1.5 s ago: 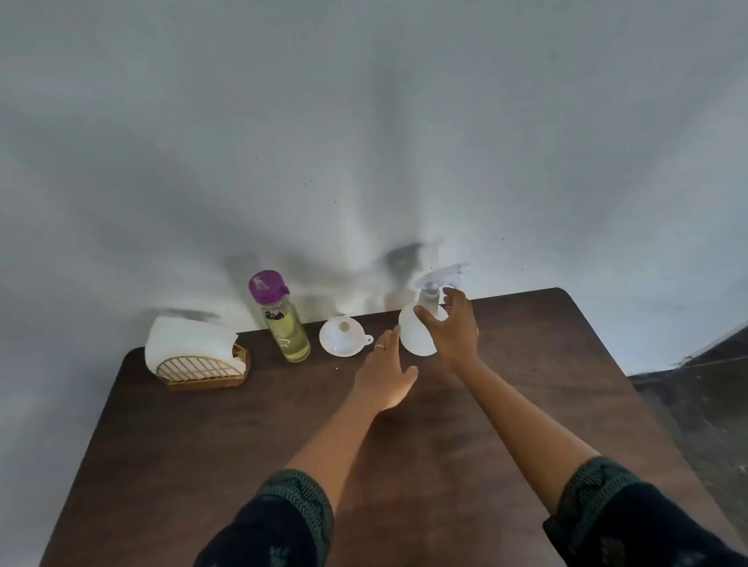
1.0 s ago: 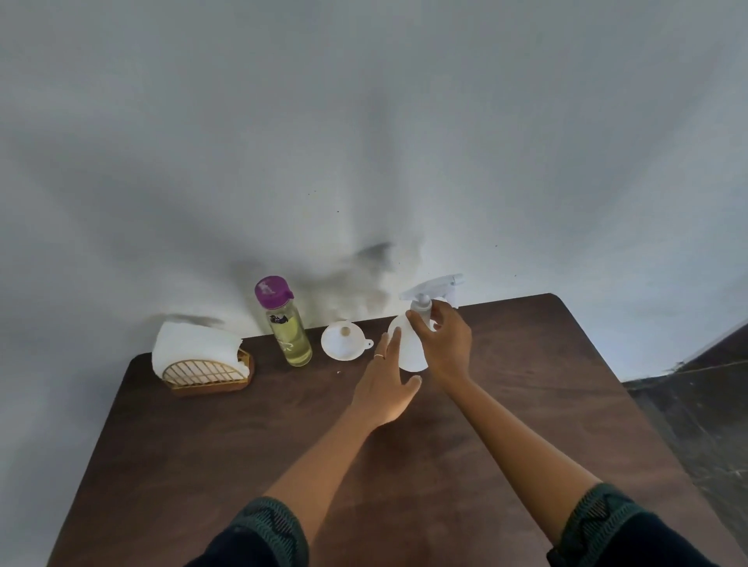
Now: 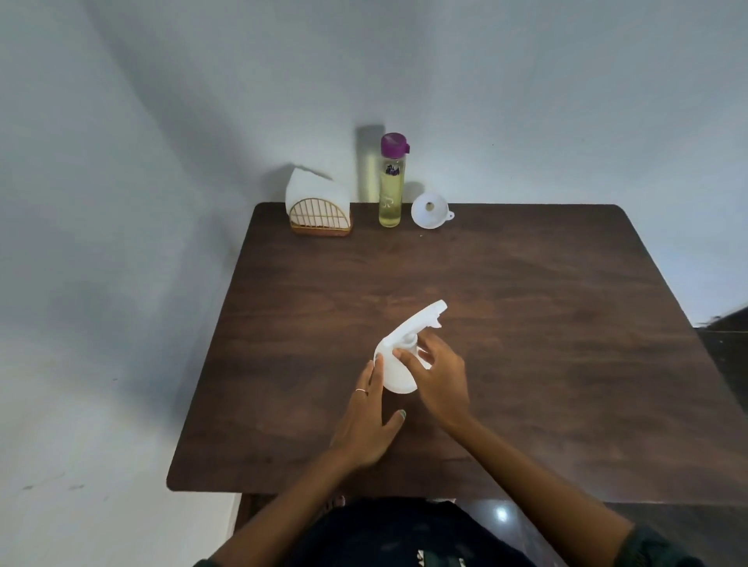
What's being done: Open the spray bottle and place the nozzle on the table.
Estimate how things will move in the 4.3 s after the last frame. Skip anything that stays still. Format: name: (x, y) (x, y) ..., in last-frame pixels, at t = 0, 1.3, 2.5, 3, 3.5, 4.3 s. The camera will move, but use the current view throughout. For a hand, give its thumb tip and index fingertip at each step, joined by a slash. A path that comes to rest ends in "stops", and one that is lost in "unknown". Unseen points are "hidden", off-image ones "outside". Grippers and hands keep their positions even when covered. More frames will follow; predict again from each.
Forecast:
white spray nozzle with tube: (413, 327) (406, 322) (402, 318) (404, 221) (475, 133) (471, 308)
left hand: (402, 410)/(378, 351) (419, 364)/(391, 335) (410, 369)/(386, 333) (415, 367)/(386, 330) stops
right hand: (399, 350)/(404, 338) (398, 343)/(404, 314) (397, 340)/(399, 322) (397, 259)/(409, 190) (455, 178)/(490, 95) (477, 322)/(468, 297)

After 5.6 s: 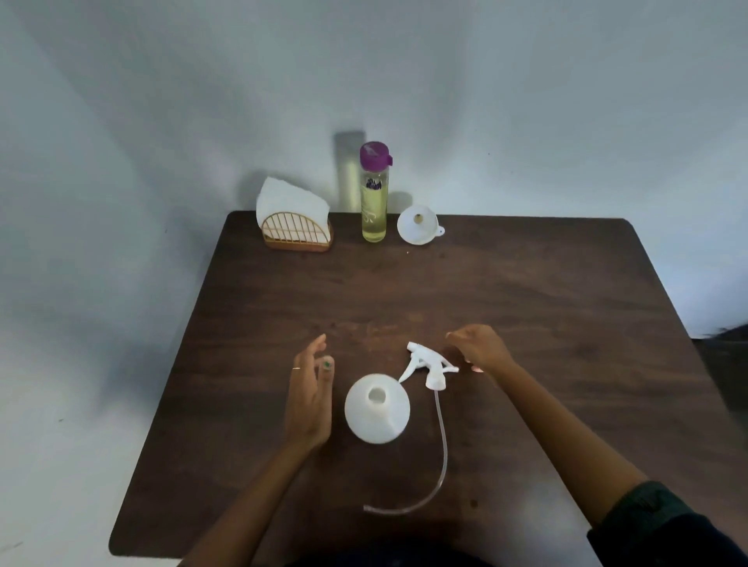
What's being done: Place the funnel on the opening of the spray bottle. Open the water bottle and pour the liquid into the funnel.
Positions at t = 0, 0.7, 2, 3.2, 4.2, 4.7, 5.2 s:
white spray bottle body: (378, 408) (378, 408) (378, 408) (384, 421) (374, 425) stops
white plastic funnel: (417, 224) (418, 217) (390, 328) (380, 384) stops
left hand: (329, 354)/(324, 332) (423, 238)/(396, 227) (359, 366)/(353, 315) (386, 404)/(365, 377) (339, 301)/(333, 278) (397, 205)/(372, 188) (401, 204)/(378, 190)
right hand: (449, 335)/(454, 352) (417, 236)/(430, 204) (429, 304)/(410, 283) (397, 354)/(388, 331) (410, 245)/(413, 238) (361, 179)/(379, 143) (363, 169)/(388, 148)

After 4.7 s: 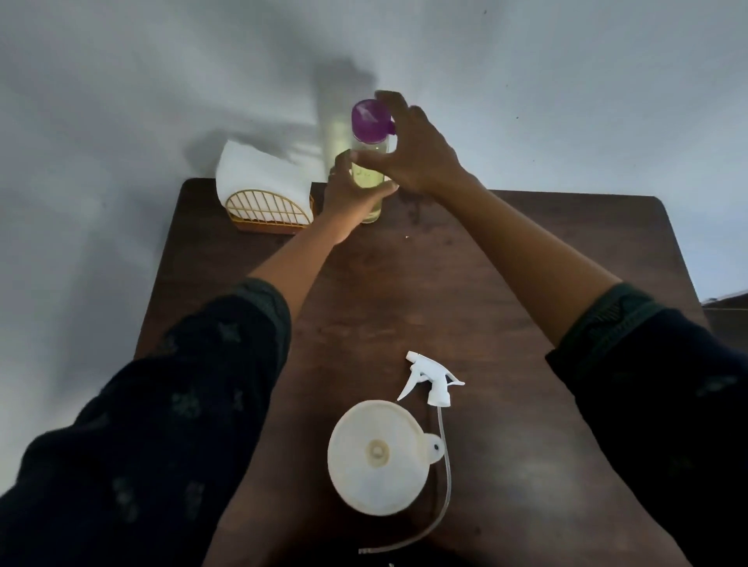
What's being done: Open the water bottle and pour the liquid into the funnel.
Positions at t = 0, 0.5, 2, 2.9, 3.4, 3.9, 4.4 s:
clear water bottle: (369, 175) (377, 195) (408, 353) (408, 378) (391, 347) (393, 324) (399, 307)
purple bottle cap: (372, 120) (383, 136) hidden hidden hidden (503, 475) (494, 490)
left hand: (398, 186)/(365, 160) (404, 188)/(374, 166) (486, 312)/(445, 241) (482, 338)/(441, 267) (452, 335)/(419, 270) (450, 321)/(415, 264) (455, 311)/(417, 250)
right hand: (352, 157)/(376, 102) (356, 146)/(390, 113) unknown

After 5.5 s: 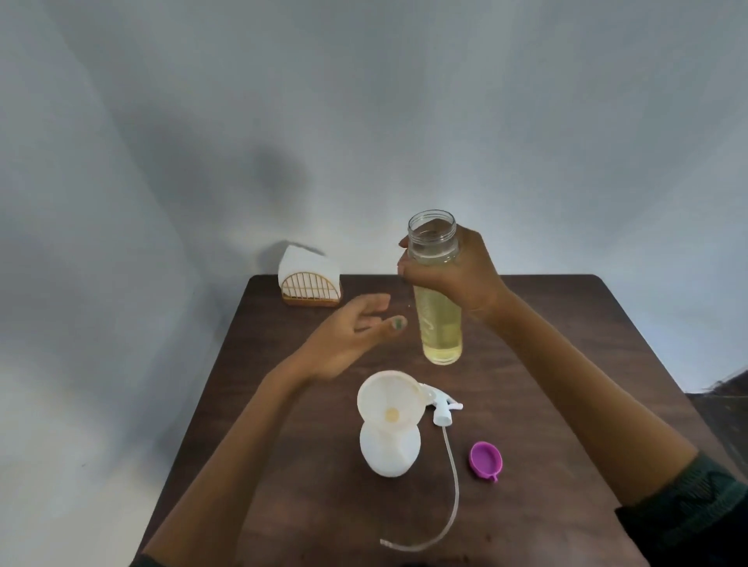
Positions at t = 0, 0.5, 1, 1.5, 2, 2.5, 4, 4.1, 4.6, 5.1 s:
clear water bottle: (437, 291) (465, 373) (466, 378) (475, 375) (484, 374) (488, 375) (480, 372) stops
left hand: (408, 324)/(393, 299) (365, 387)/(369, 398) (365, 389)/(373, 393) (368, 387)/(377, 390) (370, 386)/(378, 389) (372, 387)/(380, 387) (365, 387)/(370, 386) stops
right hand: (401, 272)/(404, 256) (423, 390)/(421, 361) (431, 399)/(429, 371) (428, 406)/(432, 372) (435, 405)/(433, 371) (441, 407)/(437, 374) (435, 409)/(429, 378) (434, 409)/(425, 378) (429, 410)/(419, 377) (433, 410)/(427, 378)

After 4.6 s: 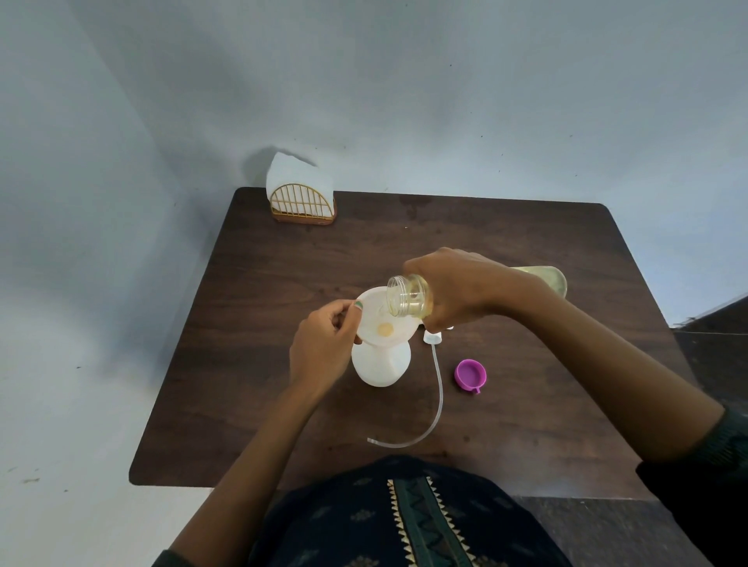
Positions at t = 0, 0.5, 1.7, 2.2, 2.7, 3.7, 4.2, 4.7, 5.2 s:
clear water bottle: (476, 290) (479, 290) (488, 295) (488, 296) (493, 295) stops
left hand: (356, 301)/(359, 302) (357, 303)/(362, 305) (362, 304)/(370, 312) (363, 303)/(371, 317) (366, 304)/(376, 317) (360, 303)/(372, 317) stops
right hand: (424, 326)/(416, 294) (428, 326)/(424, 295) (429, 331)/(425, 297) (426, 333)/(424, 298) (431, 332)/(430, 297) stops

